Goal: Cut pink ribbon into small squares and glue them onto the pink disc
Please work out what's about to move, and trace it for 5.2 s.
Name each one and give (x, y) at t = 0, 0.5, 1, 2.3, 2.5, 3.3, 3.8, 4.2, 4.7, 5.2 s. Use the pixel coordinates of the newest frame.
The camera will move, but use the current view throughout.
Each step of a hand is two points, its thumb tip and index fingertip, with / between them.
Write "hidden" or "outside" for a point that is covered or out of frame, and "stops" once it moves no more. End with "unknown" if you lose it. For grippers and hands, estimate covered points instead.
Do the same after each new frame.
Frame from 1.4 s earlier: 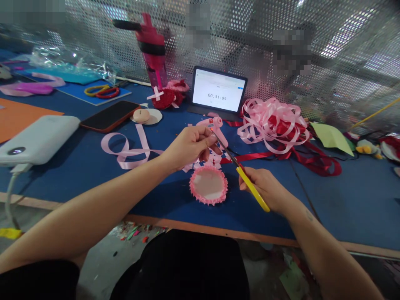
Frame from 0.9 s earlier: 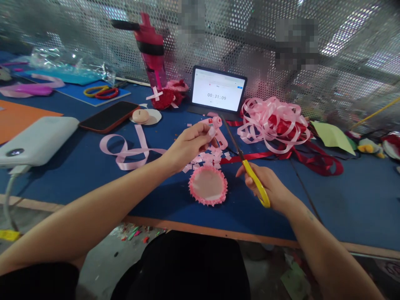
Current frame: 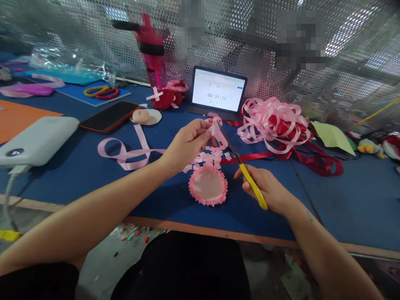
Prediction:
left hand: (211, 134)/(215, 132) (217, 136)/(215, 140) (217, 136)/(215, 141) (214, 133)/(212, 133) (216, 134)/(211, 138) (219, 139)/(214, 146) stops

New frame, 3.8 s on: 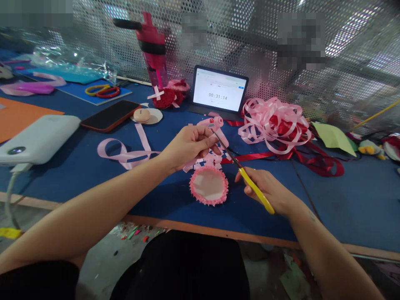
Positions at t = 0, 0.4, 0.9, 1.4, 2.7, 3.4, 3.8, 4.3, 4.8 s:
yellow-handled scissors: (243, 172) (242, 173) (241, 172) (243, 172) (242, 172) (242, 172) (251, 165) (247, 169) (246, 168)
left hand: (221, 140)/(216, 145) (222, 142)/(216, 147) (221, 142)/(215, 145) (220, 141)/(217, 147) (217, 142)/(217, 149) (218, 142)/(217, 148) (213, 133)/(214, 135) (217, 129)/(213, 133) (215, 131)/(212, 136)
right hand: (240, 185)/(241, 185) (236, 184)/(241, 187) (236, 183)/(243, 186) (243, 185)/(242, 187) (245, 187)/(241, 188) (234, 183)/(240, 187) (249, 177)/(240, 176) (242, 183)/(236, 176) (243, 182)/(236, 176)

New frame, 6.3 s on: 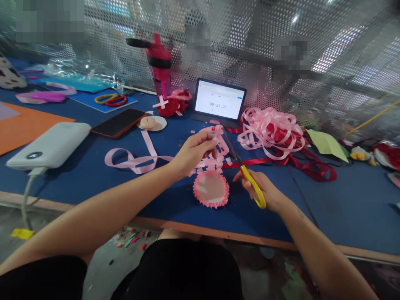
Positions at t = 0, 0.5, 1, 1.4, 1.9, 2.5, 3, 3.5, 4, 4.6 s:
left hand: (218, 141)/(216, 147) (212, 135)/(212, 141) (216, 139)/(210, 139) (215, 135)/(216, 140) (215, 138)/(213, 144) (220, 143)/(217, 149) (219, 145)/(218, 149) (219, 144)/(216, 150) (214, 137)/(219, 144) (219, 142)/(219, 150)

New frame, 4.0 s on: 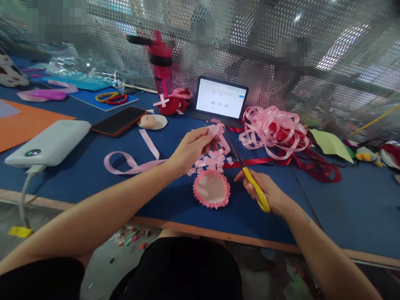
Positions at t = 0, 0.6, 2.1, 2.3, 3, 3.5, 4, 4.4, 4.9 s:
left hand: (215, 135)/(220, 142) (219, 141)/(220, 149) (219, 135)/(220, 140) (220, 136)/(217, 142) (219, 143)/(218, 150) (218, 139)/(217, 145) (214, 134)/(215, 138) (218, 141)/(217, 146) (220, 142)/(219, 148)
right hand: (242, 183)/(237, 182) (240, 187)/(239, 187) (241, 183)/(238, 180) (239, 185)/(239, 183) (238, 185)/(242, 189) (238, 183)/(239, 185) (239, 184)/(240, 184) (239, 186)/(243, 187) (236, 185)/(240, 188)

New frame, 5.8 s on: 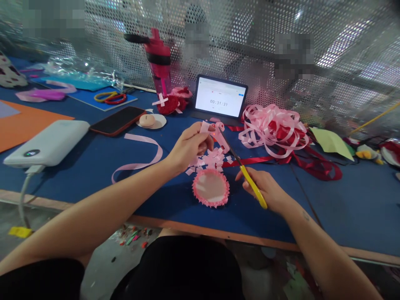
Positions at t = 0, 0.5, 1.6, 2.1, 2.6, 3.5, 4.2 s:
left hand: (208, 135)/(212, 133) (214, 135)/(208, 138) (219, 144)/(217, 147) (218, 137)/(216, 141) (213, 136)/(217, 135) (219, 140)/(218, 145) (212, 135)/(216, 135)

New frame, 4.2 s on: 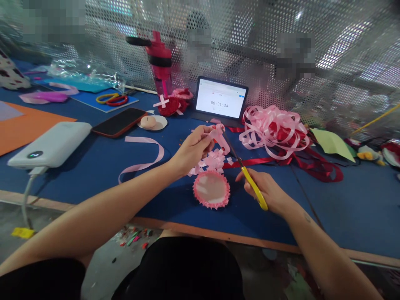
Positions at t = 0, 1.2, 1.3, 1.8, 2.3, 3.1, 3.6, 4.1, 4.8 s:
left hand: (212, 137)/(216, 137) (221, 145)/(220, 149) (221, 145)/(220, 149) (220, 146)/(219, 150) (221, 140)/(220, 145) (217, 142)/(216, 145) (218, 144)/(216, 147) (218, 143)/(215, 144) (214, 138)/(213, 139)
right hand: (240, 184)/(238, 183) (243, 188)/(242, 189) (243, 188)/(242, 188) (238, 185)/(243, 190) (242, 185)/(238, 182) (237, 187)/(243, 187) stops

